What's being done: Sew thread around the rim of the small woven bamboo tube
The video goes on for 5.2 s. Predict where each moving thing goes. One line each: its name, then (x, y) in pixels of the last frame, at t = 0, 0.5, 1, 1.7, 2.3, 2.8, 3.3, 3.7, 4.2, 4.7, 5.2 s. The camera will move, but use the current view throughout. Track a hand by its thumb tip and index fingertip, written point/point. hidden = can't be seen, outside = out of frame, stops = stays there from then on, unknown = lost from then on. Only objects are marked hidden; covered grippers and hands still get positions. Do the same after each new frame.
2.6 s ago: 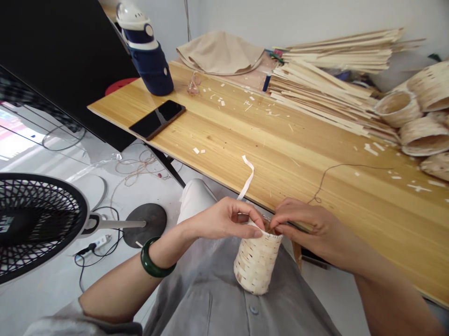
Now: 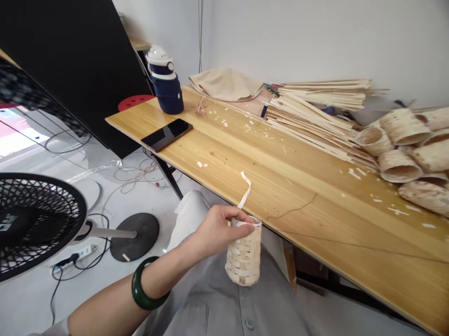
small woven bamboo tube: (243, 254) (229, 250) (256, 280) (256, 284) (260, 286) stops
thin brown thread with needle: hidden hidden (318, 252) (281, 262) (285, 265) (284, 265) (284, 267) (284, 268) (286, 267) stops
left hand: (254, 227)/(253, 230) (240, 223)/(238, 225) (267, 250)/(263, 251) (268, 258)/(266, 256) (270, 258)/(270, 257) (269, 257)/(267, 255) (269, 258)/(266, 256) (267, 257)/(266, 254) (269, 258)/(268, 255) (268, 257)/(268, 254) (270, 260)/(266, 254)

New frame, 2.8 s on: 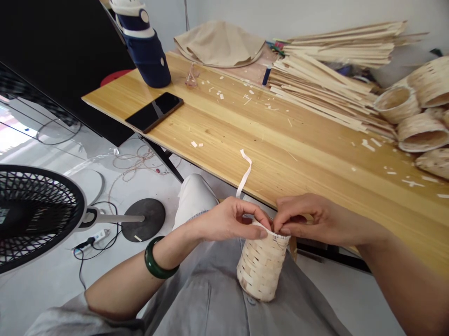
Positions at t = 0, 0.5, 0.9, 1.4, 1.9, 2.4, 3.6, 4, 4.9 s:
small woven bamboo tube: (262, 266) (261, 267) (262, 266) (263, 266) (263, 266) (264, 268) (262, 259) (252, 249) (248, 250)
thin brown thread with needle: (289, 245) (289, 246) (289, 247) (291, 246) (291, 246) (292, 249) (287, 210) (296, 194) hidden
left hand: (272, 237)/(271, 235) (273, 238)/(270, 235) (271, 237)/(269, 234) (272, 238)/(272, 235) (272, 237)/(271, 234) (274, 240)/(269, 234) (271, 226)/(267, 225) (263, 213)/(260, 214) (258, 214)/(254, 217)
right hand: (279, 231)/(276, 238) (276, 233)/(280, 242) (276, 230)/(279, 240) (282, 232)/(281, 240) (280, 230)/(277, 237) (276, 236)/(280, 246) (288, 208)/(279, 204) (298, 196)/(293, 191) unknown

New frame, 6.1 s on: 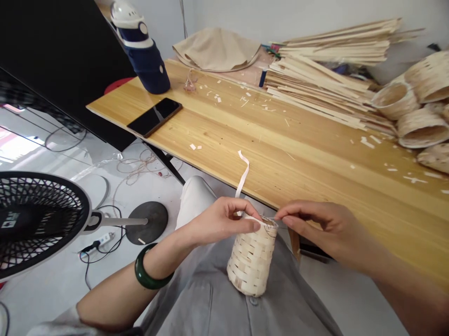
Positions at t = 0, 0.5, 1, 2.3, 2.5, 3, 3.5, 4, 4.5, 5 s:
left hand: (264, 227)/(260, 227) (263, 230)/(261, 229) (264, 230)/(262, 231) (255, 215)/(264, 221) (254, 223)/(263, 215) (252, 225)/(260, 214) (243, 221)/(264, 220) (249, 219)/(263, 221) (250, 221)/(260, 225) (264, 215)/(259, 225)
right hand: (280, 216)/(273, 222) (274, 226)/(268, 233) (275, 223)/(271, 232) (276, 231)/(271, 239) (276, 230)/(273, 240) (277, 233)/(271, 240) stops

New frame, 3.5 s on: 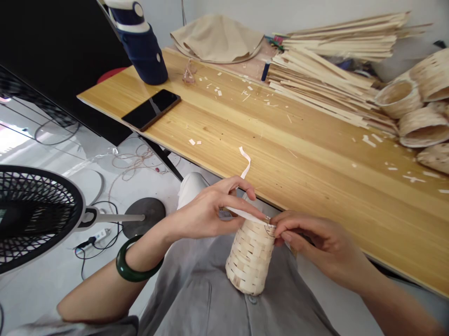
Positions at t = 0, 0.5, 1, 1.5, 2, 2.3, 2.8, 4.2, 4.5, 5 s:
left hand: (245, 220)/(267, 219) (252, 217)/(266, 220) (253, 220)/(263, 224) (267, 214)/(261, 224) (265, 221)/(260, 223) (266, 222)/(261, 222) (266, 223)/(263, 224) (252, 228)/(259, 225) (263, 222)/(260, 221) (262, 221)/(262, 225)
right hand: (280, 233)/(273, 240) (281, 234)/(274, 241) (280, 235)/(273, 242) (281, 233)/(274, 240) (280, 230)/(273, 236) (287, 216)/(281, 218) (267, 224)/(266, 230) stops

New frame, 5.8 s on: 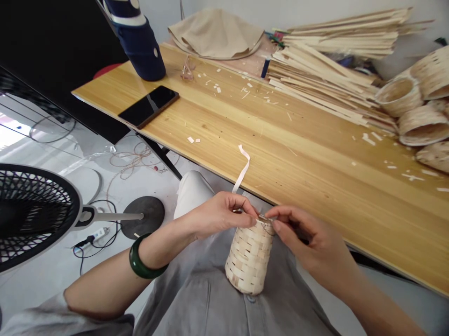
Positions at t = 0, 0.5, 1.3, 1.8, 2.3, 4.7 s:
small woven bamboo tube: (250, 258) (251, 259) (251, 260) (251, 262) (252, 261) (235, 209)
thin brown thread with needle: (268, 225) (272, 231) (272, 234) (273, 235) (275, 237) hidden
thin white binding strip: (243, 172) (243, 172) (243, 171) (243, 172) (243, 173) (246, 162)
left hand: (259, 224)/(256, 225) (262, 229)/(259, 228) (262, 230)/(260, 229) (262, 232)/(261, 230) (265, 233)/(264, 230) (233, 181)/(226, 185)
right hand: (273, 220)/(266, 222) (280, 224)/(265, 228) (277, 223)/(266, 230) (270, 227)/(263, 236) (272, 226)/(267, 237) unknown

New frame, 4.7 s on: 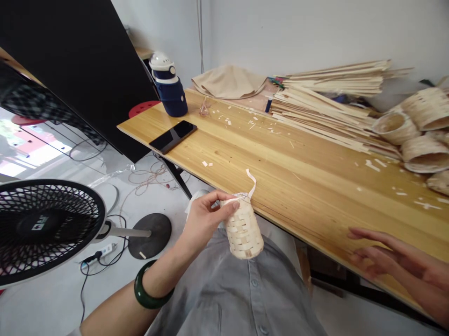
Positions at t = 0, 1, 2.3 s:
small woven bamboo tube: (243, 227) (253, 257) (256, 262)
left hand: (241, 202)/(235, 204) (266, 231)/(261, 229) (269, 239)/(265, 237)

